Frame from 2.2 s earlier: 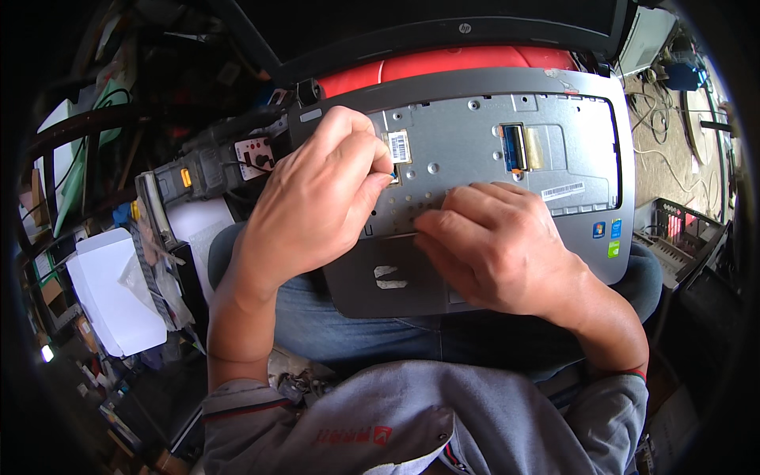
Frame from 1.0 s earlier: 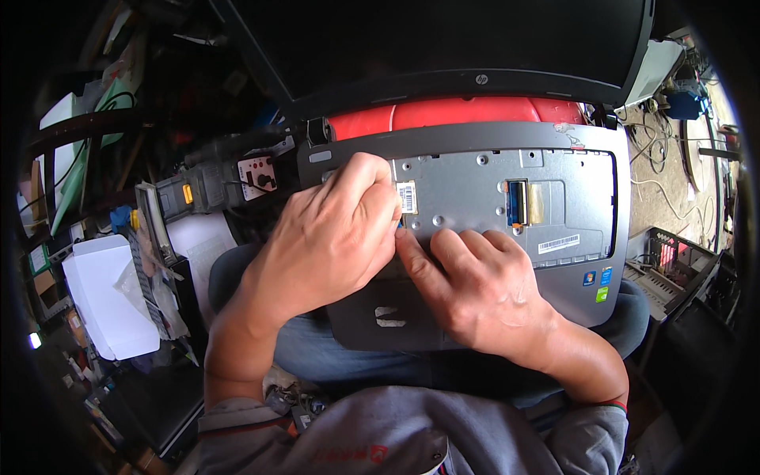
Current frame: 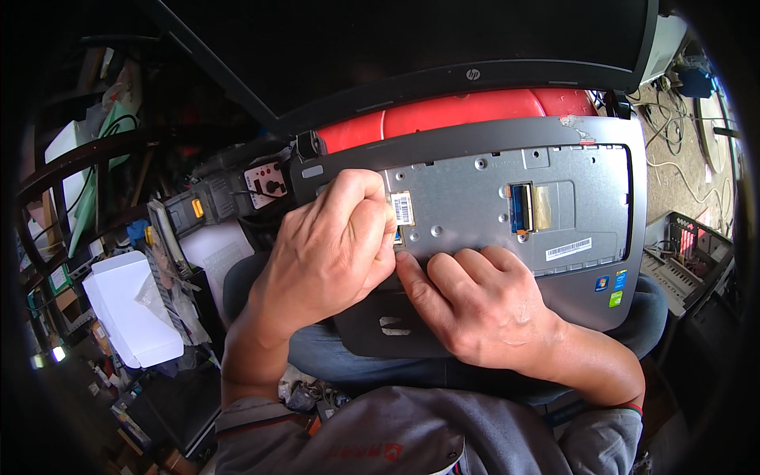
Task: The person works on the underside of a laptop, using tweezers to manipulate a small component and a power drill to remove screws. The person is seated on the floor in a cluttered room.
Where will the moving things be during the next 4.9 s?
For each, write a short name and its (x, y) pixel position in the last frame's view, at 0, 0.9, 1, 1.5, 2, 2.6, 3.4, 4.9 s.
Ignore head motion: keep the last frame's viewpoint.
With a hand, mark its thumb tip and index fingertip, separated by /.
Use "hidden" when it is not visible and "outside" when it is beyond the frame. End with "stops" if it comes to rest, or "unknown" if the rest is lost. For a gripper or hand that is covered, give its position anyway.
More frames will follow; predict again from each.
left hand: (379, 228)/(381, 220) (380, 231)/(381, 221) (379, 231)/(379, 221) (376, 230)/(379, 222) (380, 232)/(374, 225) (372, 233)/(380, 221) (376, 233)/(384, 222) (403, 293)/(391, 287)
right hand: (438, 298)/(411, 258) (438, 300)/(419, 259) (438, 300)/(419, 259) (439, 300)/(419, 261) (437, 298)/(419, 260) (437, 296)/(419, 259) (437, 291)/(422, 255) (459, 248)/(441, 225)

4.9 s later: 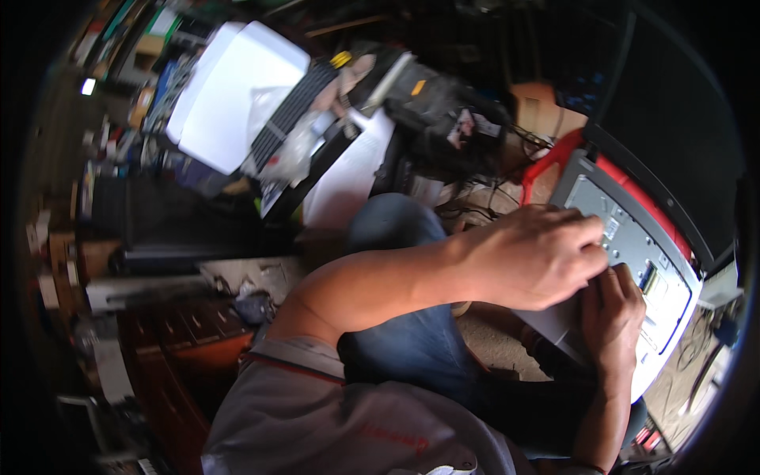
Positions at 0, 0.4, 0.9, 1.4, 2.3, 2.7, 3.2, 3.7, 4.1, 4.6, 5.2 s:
metal tweezers: hidden hidden hidden (476, 142) (629, 294) (620, 304) (620, 302) (618, 303) (616, 301) (615, 308) (607, 313)
left hand: (576, 276)/(579, 265) (304, 151)/(307, 140) (280, 140)/(284, 132) (386, 160)/(380, 138) (564, 230)/(588, 231) (565, 232)/(588, 231) (567, 232)/(589, 229) (577, 233)/(593, 230) (577, 231)/(591, 227) (578, 230)/(591, 225) (572, 227)/(590, 225)
right hand: (595, 281)/(598, 259) (605, 289)/(603, 270) (629, 296)/(631, 280) (652, 284)/(631, 265) (615, 281)/(628, 282) (602, 283)/(622, 285) (602, 282)/(618, 283) (602, 280)/(614, 280) (602, 277)/(620, 284) (600, 285)/(620, 289) (597, 290)/(614, 295)

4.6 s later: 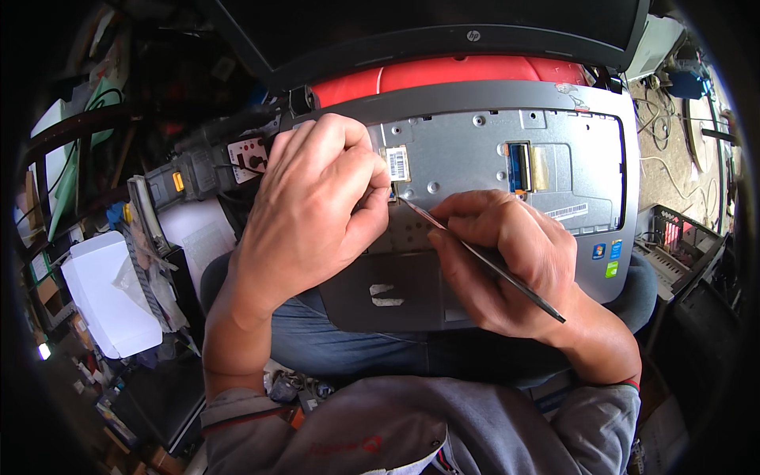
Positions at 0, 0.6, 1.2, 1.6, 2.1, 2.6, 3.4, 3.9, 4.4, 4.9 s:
metal tweezers: (484, 259) (475, 274) (468, 273) (466, 277) (467, 279) (469, 272) (624, 247) (647, 268) (582, 287) (563, 284)
left hand: (371, 191)/(373, 179) (362, 194)/(373, 180) (364, 193)/(376, 180) (369, 196)/(376, 187) (364, 205)/(376, 190) (367, 204)/(377, 188) (359, 193)/(362, 181) (358, 206)/(375, 190) (453, 234)/(472, 217) (447, 234)/(467, 222)
right hand: (443, 239)/(472, 234) (441, 251)/(468, 247) (445, 257)/(454, 244) (440, 256)/(453, 246) (439, 256)/(455, 249) (442, 252)/(458, 246) (615, 240)/(621, 226) (643, 263)/(647, 253) (552, 266)/(579, 271) (531, 265)/(557, 262)

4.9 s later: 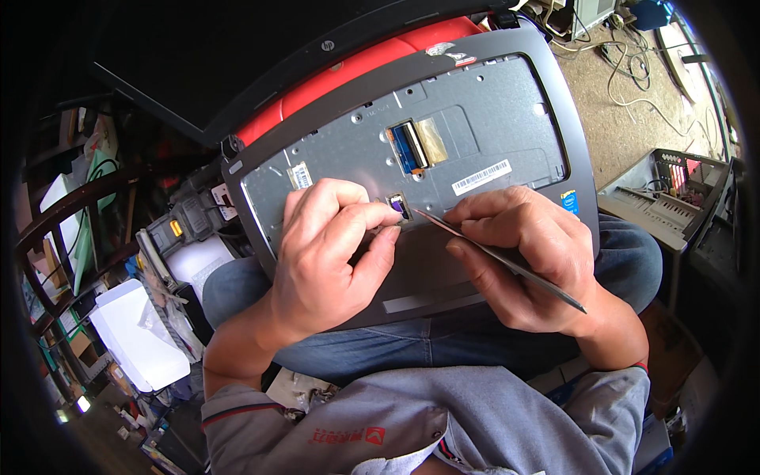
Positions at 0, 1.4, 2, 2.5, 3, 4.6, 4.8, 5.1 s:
metal tweezers: (502, 259) (495, 258) (488, 268) (486, 270) hidden (495, 259) (494, 257) (506, 253)
right hand: (463, 244)/(482, 236) (452, 243)/(472, 240) (454, 251)/(467, 240) (453, 251)/(465, 240) unknown

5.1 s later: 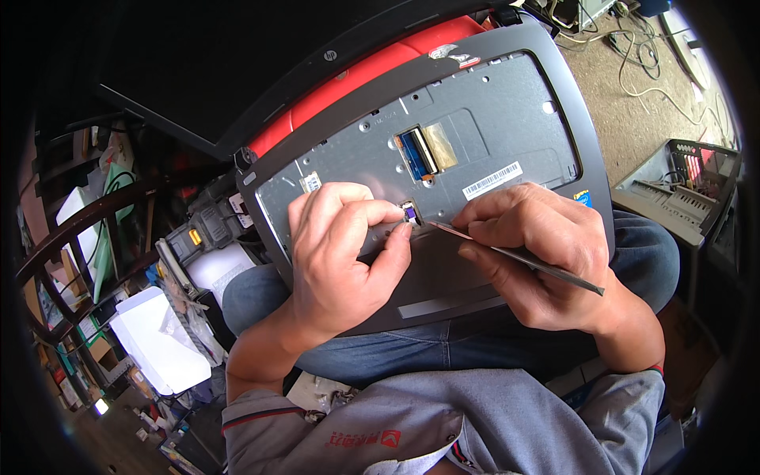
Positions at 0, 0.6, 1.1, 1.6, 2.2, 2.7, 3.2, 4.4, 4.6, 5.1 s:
metal tweezers: (518, 256) (513, 253) (514, 250) (509, 251) (510, 251) (544, 254) (607, 224) (632, 131) (633, 120) (643, 123)
black laptop keyboard: (189, 327) (189, 327) (189, 327) (189, 327) (189, 327) (189, 327) (189, 327) (189, 327) (190, 306) (178, 310)
left hand: (395, 229)/(393, 215) (392, 227)/(394, 211) (395, 230)/(395, 210) (394, 227)/(397, 208) (402, 223)/(395, 224) (333, 206)/(337, 187) (368, 242)/(409, 212) (185, 304)/(171, 296) (198, 310)/(175, 308) (188, 308)/(164, 301)
right hand: (472, 250)/(494, 244) (473, 249)/(490, 243) (471, 251)/(491, 240) (470, 251)/(486, 242) (467, 252)/(489, 239) (495, 252)/(522, 242) (578, 213)/(600, 213) (595, 95)/(568, 60) (588, 82)/(563, 53) (609, 87)/(590, 59)

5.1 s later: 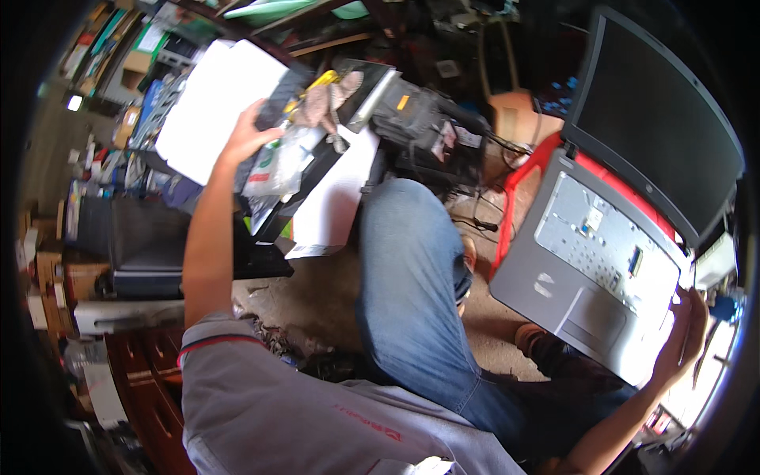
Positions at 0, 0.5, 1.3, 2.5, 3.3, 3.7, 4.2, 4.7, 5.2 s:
metal tweezers: (686, 330) (699, 331) (680, 303) (635, 298) (652, 296) (637, 280) (605, 248) (525, 192) (354, 139)
black laptop keyboard: (272, 119) (429, 62) (263, 146) (263, 154) stops
small wooden brush: hidden hidden hidden hidden (301, 164) (295, 131) (314, 119) (308, 133) (300, 149)
left hand: (281, 130)/(264, 98) (372, 125)/(391, 28) (271, 162)/(256, 128) (423, 246)/(422, 235) (291, 193)/(292, 174) (277, 149)/(287, 133) (312, 160)/(306, 164) (336, 150)/(335, 135) (379, 277)/(381, 264)
right hand: (688, 306)/(690, 291) (702, 311)/(703, 298) (668, 302)/(673, 291) (634, 303)/(634, 300) (649, 292)/(652, 285) (630, 277)/(632, 267) (588, 240)/(593, 228) (535, 213)/(537, 192) (363, 139)/(379, 140)

